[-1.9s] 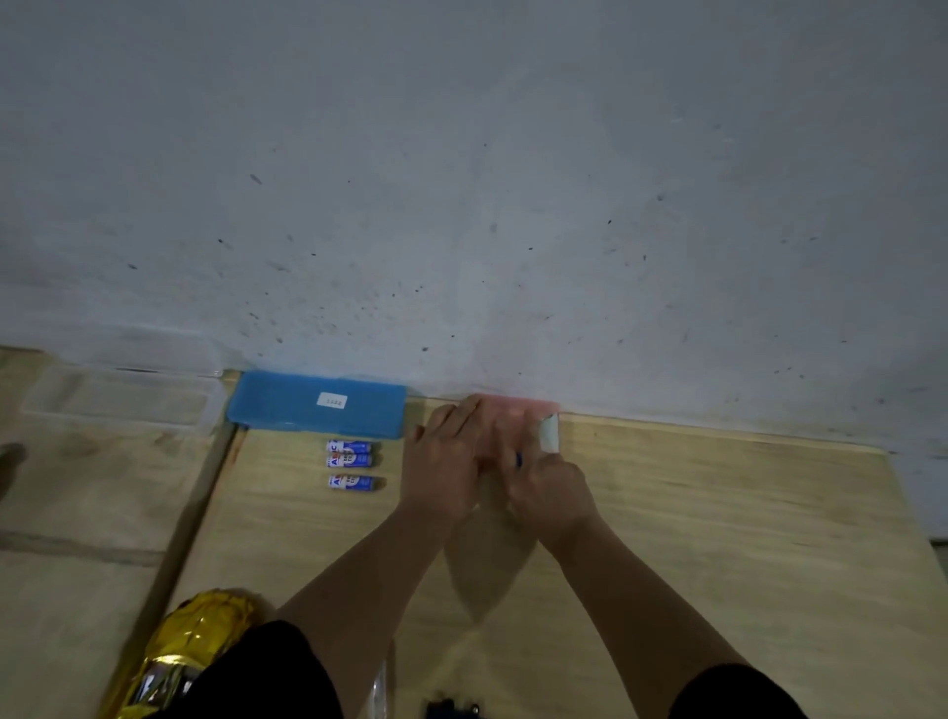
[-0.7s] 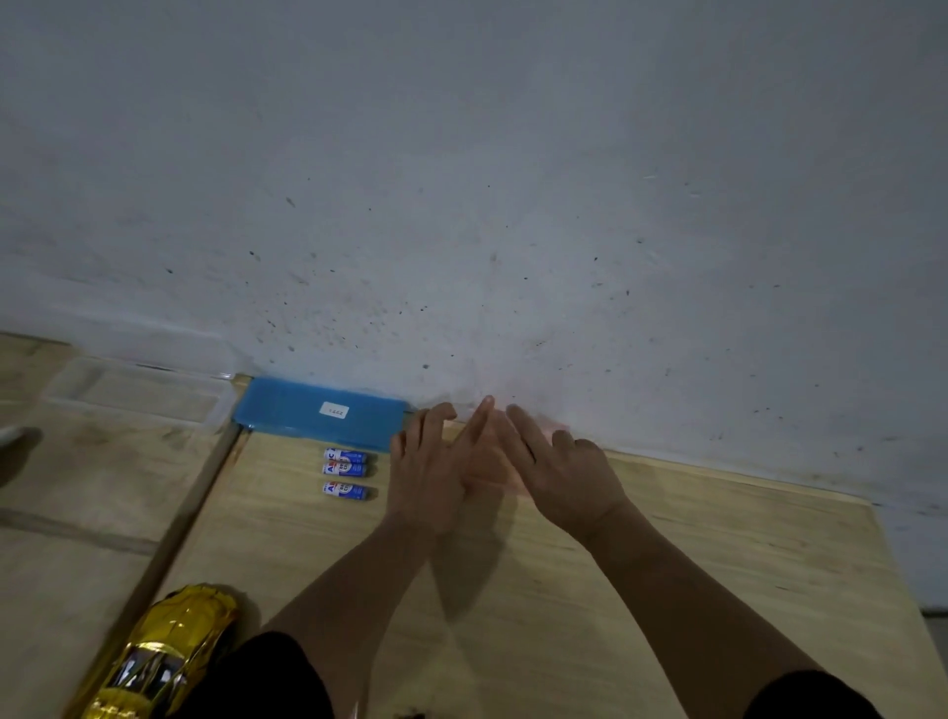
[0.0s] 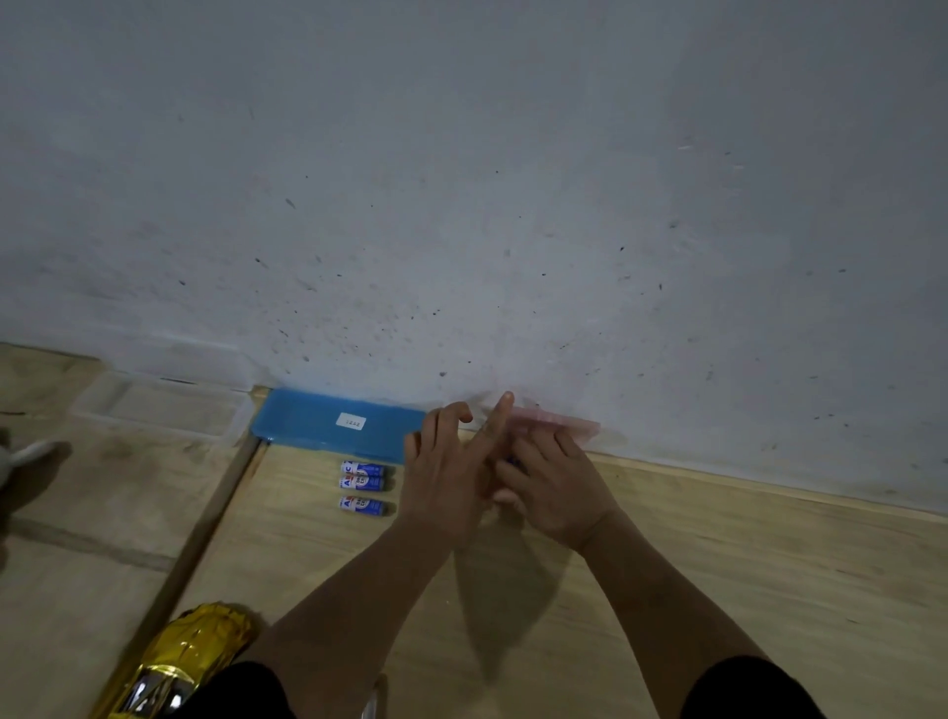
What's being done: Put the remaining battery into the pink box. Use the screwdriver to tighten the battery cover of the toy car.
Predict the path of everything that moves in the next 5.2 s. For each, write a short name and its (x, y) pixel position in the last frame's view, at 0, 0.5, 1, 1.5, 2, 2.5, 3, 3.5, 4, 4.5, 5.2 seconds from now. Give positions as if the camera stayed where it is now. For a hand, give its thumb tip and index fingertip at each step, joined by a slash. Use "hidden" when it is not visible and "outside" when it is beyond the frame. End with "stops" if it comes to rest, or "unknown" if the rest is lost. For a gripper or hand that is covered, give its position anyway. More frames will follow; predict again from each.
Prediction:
small pink plastic box: (539, 451) (533, 471) stops
blue AA battery: (364, 468) (364, 468) (364, 468) (364, 468) (364, 486) (358, 502) (351, 520) (263, 712) (179, 687) (150, 640) (130, 687)
blue AA battery: (363, 482) (363, 482) (363, 482) (363, 482) (360, 494) (353, 510) (345, 529) outside (164, 708) (128, 665) (110, 713)
blue AA battery: (363, 506) (363, 506) (363, 506) (363, 506) (358, 516) (353, 526) (348, 537) outside outside (128, 676) outside
gold toy car: (170, 682) (170, 682) (170, 682) (170, 682) (170, 682) (170, 682) (170, 682) outside outside (37, 686) outside
left hand: (515, 483)/(505, 387) (497, 520)/(497, 436) (479, 543)/(512, 474) (273, 459)/(310, 414) (286, 444)/(314, 397) (292, 449)/(315, 399) (254, 479)/(257, 409) outside/(198, 633) outside/(120, 586) outside/(26, 535) outside
right hand: (494, 476)/(503, 454) (558, 479)/(562, 443) (540, 486)/(545, 475) (325, 542)/(326, 494) (314, 512)/(327, 476) (312, 513)/(335, 472) (300, 537)/(329, 462) outside/(219, 651) outside/(110, 620) outside/(49, 571) outside/(0, 637)

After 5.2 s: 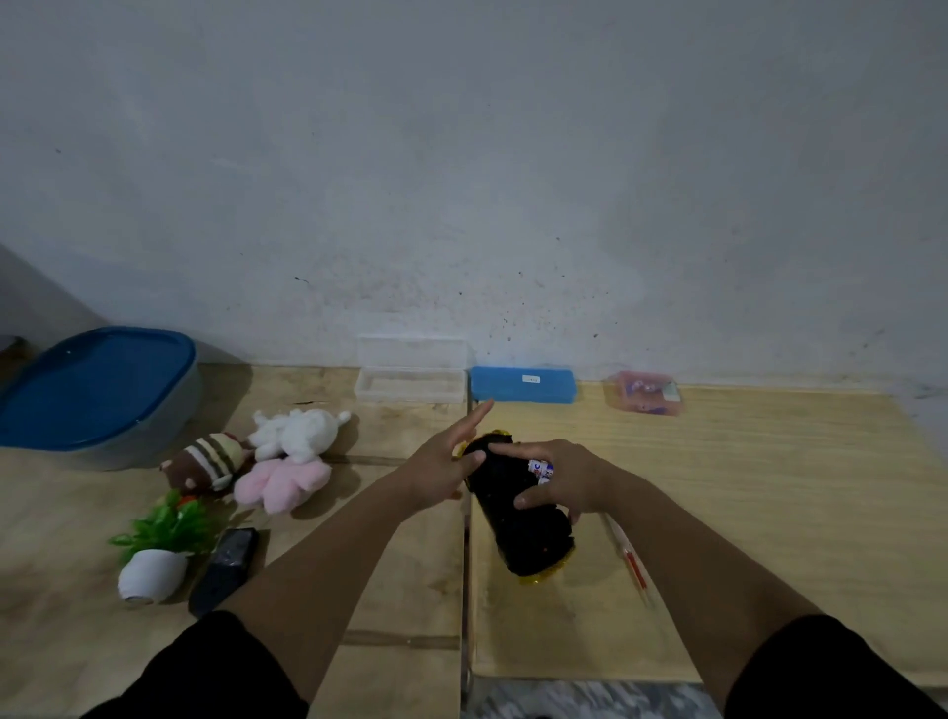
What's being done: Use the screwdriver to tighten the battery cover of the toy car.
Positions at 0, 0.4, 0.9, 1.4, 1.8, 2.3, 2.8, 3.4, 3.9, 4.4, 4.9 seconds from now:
blue AA battery: (539, 465) (542, 443) (527, 411) (502, 433) (490, 435) (491, 442) (489, 444) (481, 439) stops
blue AA battery: (541, 471) (543, 449) (530, 417) (538, 411) (521, 420) (526, 409) (507, 436) (499, 428) (491, 434) stops
blue AA battery: (544, 477) (546, 454) (544, 435) (543, 417) (525, 423) (529, 415) (536, 417) (517, 416) (512, 427) (530, 407) (516, 418)
gold toy car: (517, 504) (501, 477) (528, 472) (511, 459) (499, 444) (499, 445) (498, 449) (489, 444) stops
left hand: (493, 445)/(494, 394) (466, 456)/(477, 412) (490, 457)/(505, 413) (472, 450)/(480, 409) (464, 436)/(471, 394) (463, 438)/(466, 399) (461, 443)/(462, 406) (454, 437)/(451, 403) (450, 432)/(450, 394) stops
right hand: (514, 499)/(488, 439) (513, 463)/(499, 419) (500, 406)/(510, 416) (516, 407)/(511, 393) (498, 417)/(489, 408) (507, 400)/(491, 399) (518, 409)/(508, 395) (498, 417)/(500, 410) (489, 445)/(489, 417) (498, 405)/(504, 396) (500, 421)/(504, 402)

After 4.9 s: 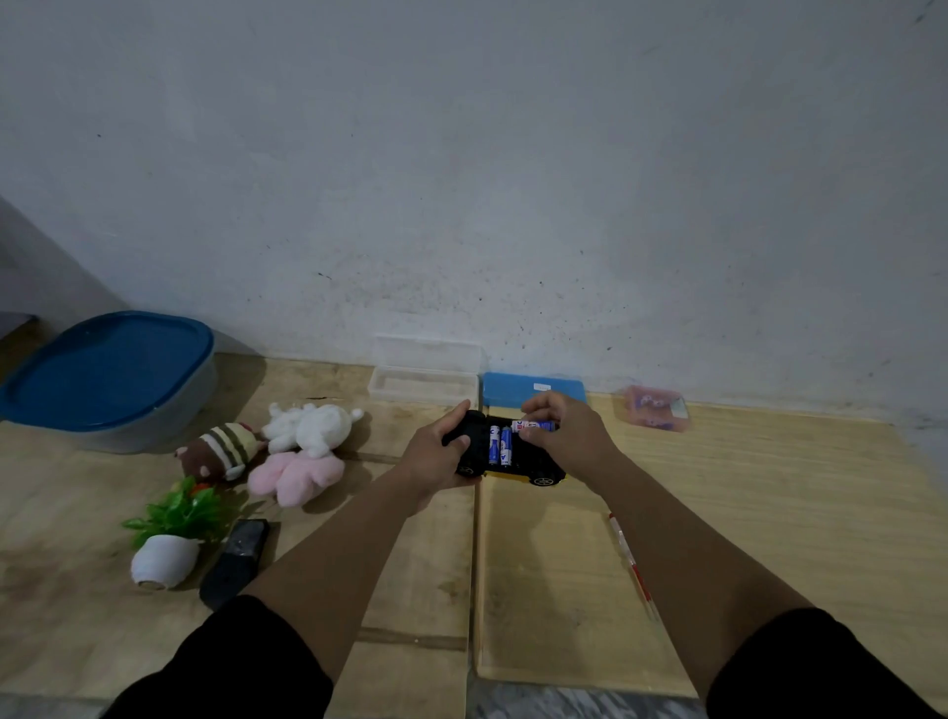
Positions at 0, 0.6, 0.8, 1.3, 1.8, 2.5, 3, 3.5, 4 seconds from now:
blue AA battery: (495, 445) (492, 445) (494, 444) (497, 435) (501, 447) (535, 440) (596, 469) (614, 494) (622, 499)
blue AA battery: (507, 446) (504, 446) (505, 444) (509, 435) (514, 448) (534, 451) (596, 482) (615, 505) (624, 510)
blue AA battery: (535, 426) (523, 419) (523, 427) (522, 437) (526, 447) (532, 461) (591, 494) (617, 517) (626, 521)
gold toy car: (504, 449) (501, 449) (501, 448) (505, 438) (510, 450) (534, 457) (597, 488) (616, 511) (626, 514)
black battery cover: (700, 567) (700, 567) (700, 567) (700, 567) (700, 567) (700, 567) (700, 567) (700, 565) (707, 532)
left hand: (465, 439)/(468, 401) (464, 437)/(467, 401) (465, 437)/(468, 399) (467, 429)/(468, 394) (474, 436)/(482, 398) (537, 452)/(505, 388) (604, 524)/(579, 420) (629, 544)/(583, 456) (641, 547)/(589, 461)
right hand: (520, 427)/(523, 409) (519, 406)/(511, 385) (519, 418)/(524, 403) (503, 464)/(521, 402) (512, 456)/(519, 425) (532, 451)/(535, 393) (593, 481)/(592, 430) (681, 571)/(669, 509) (688, 528)/(665, 485)

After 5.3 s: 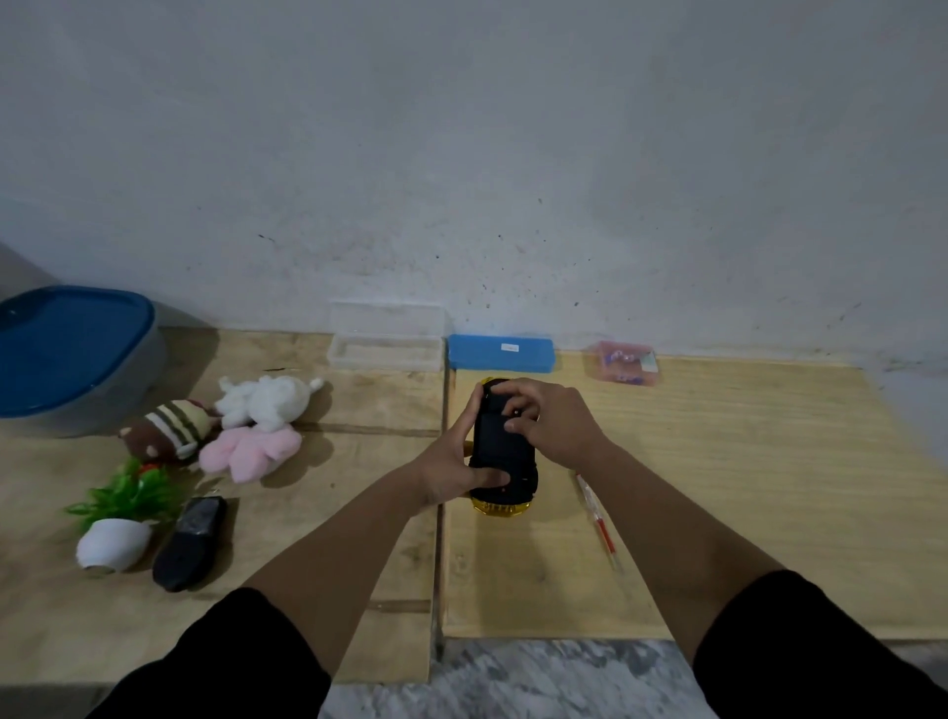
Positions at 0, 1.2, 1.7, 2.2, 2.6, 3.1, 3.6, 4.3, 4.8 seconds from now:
gold toy car: (504, 446) (521, 462) (532, 450) (524, 456) (517, 449) (507, 445) (502, 444) (502, 444) (505, 437)
black battery cover: (505, 437) (525, 460) (540, 444) (531, 450) (523, 443) (511, 438) (505, 437) (505, 436) (507, 427)
red and clear screwdriver: (598, 523) (598, 523) (598, 523) (588, 433) (560, 378) (549, 370) (545, 369) (532, 364) (520, 353)
left hand: (511, 479)/(483, 383) (522, 453)/(515, 401) (531, 428)/(524, 391) (522, 432)/(510, 395) (520, 424)/(504, 387) (508, 418)/(496, 380) (502, 418)/(493, 378) (500, 417)/(487, 379) (497, 410)/(483, 373)
right hand: (507, 422)/(493, 384) (523, 439)/(553, 394) (559, 431)/(584, 383) (585, 395)/(584, 356) (578, 349)/(582, 322) (566, 344)/(573, 316) (564, 342)/(573, 311) (546, 335)/(539, 314) (509, 332)/(514, 315)

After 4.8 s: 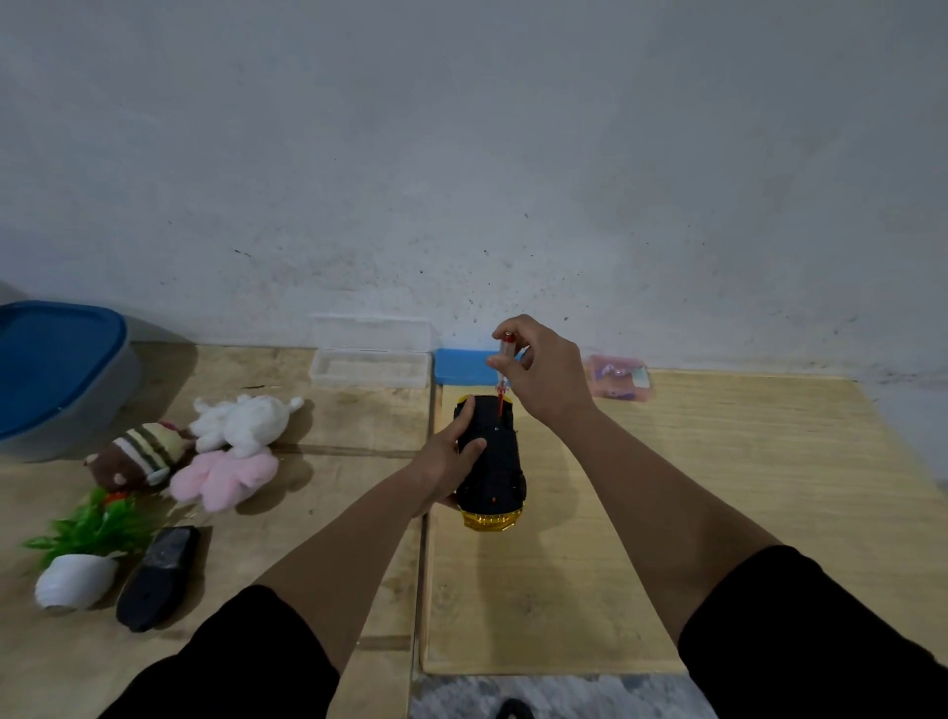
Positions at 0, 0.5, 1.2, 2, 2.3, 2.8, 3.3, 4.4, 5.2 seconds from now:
gold toy car: (489, 463) (472, 451) (483, 450) (482, 453) (477, 448) (470, 454) (458, 452) (494, 491) (476, 541)
black battery cover: (490, 455) (473, 443) (484, 443) (486, 446) (481, 441) (476, 447) (463, 445) hidden hidden
red and clear screwdriver: (502, 379) (492, 371) (495, 362) (489, 366) (484, 360) (477, 367) (486, 357) (568, 477) (509, 523)
left hand: (481, 436)/(467, 395) (471, 420)/(451, 381) (486, 420)/(467, 381) (480, 425)/(468, 382) (480, 421)/(463, 377) (474, 425)/(463, 379) (463, 422)/(453, 375) (500, 482)/(483, 446) (506, 550)/(445, 501)
right hand: (491, 357)/(497, 339) (493, 343)/(489, 341) (493, 333)/(478, 314) (484, 342)/(476, 333) (480, 342)/(473, 311) (476, 356)/(480, 346) (476, 336)/(489, 361) (526, 446)/(533, 398) (489, 521)/(478, 492)

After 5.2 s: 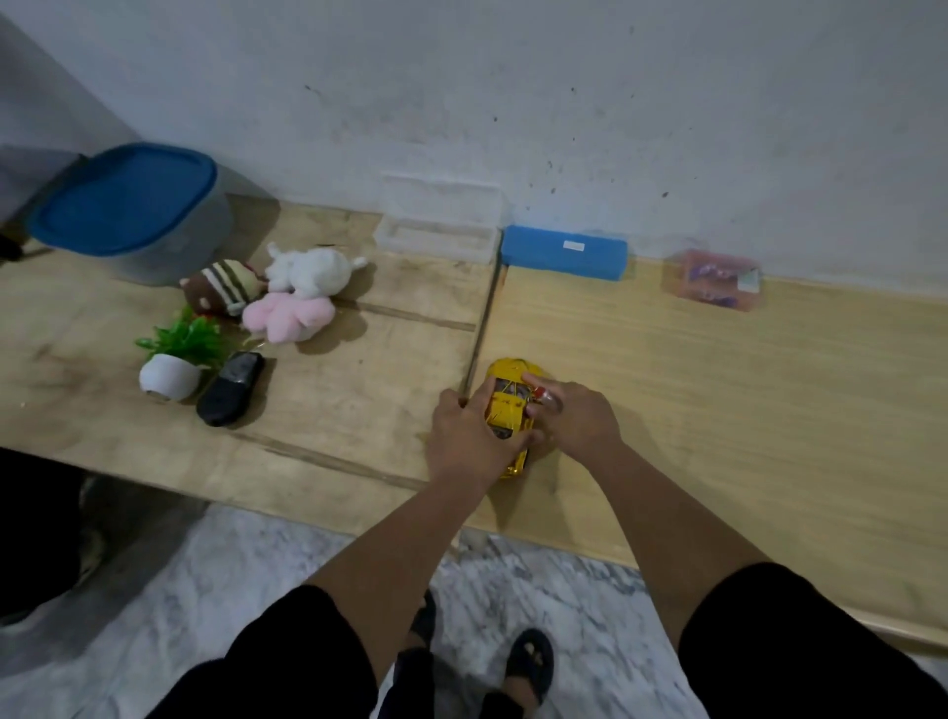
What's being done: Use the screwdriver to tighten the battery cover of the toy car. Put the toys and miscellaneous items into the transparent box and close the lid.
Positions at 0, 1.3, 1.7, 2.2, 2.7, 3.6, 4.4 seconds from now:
gold toy car: (511, 415) hidden hidden (452, 381) stops
red and clear screwdriver: (548, 403) (426, 240) hidden hidden hidden hidden hidden
clear hinged plastic case: (437, 236) (436, 226) (421, 225) stops
left hand: (539, 427)/(487, 372) (398, 247)/(403, 178) (399, 235)/(413, 204) (379, 216)/(389, 182) (128, 247)/(104, 179) (97, 250)/(108, 203) (29, 268)/(5, 169)
right hand: (529, 400)/(523, 371) (400, 247)/(411, 233) (427, 236)/(448, 224) (408, 215)/(427, 187) (165, 222)/(200, 210) (124, 255)/(122, 237) (36, 242)/(38, 221)

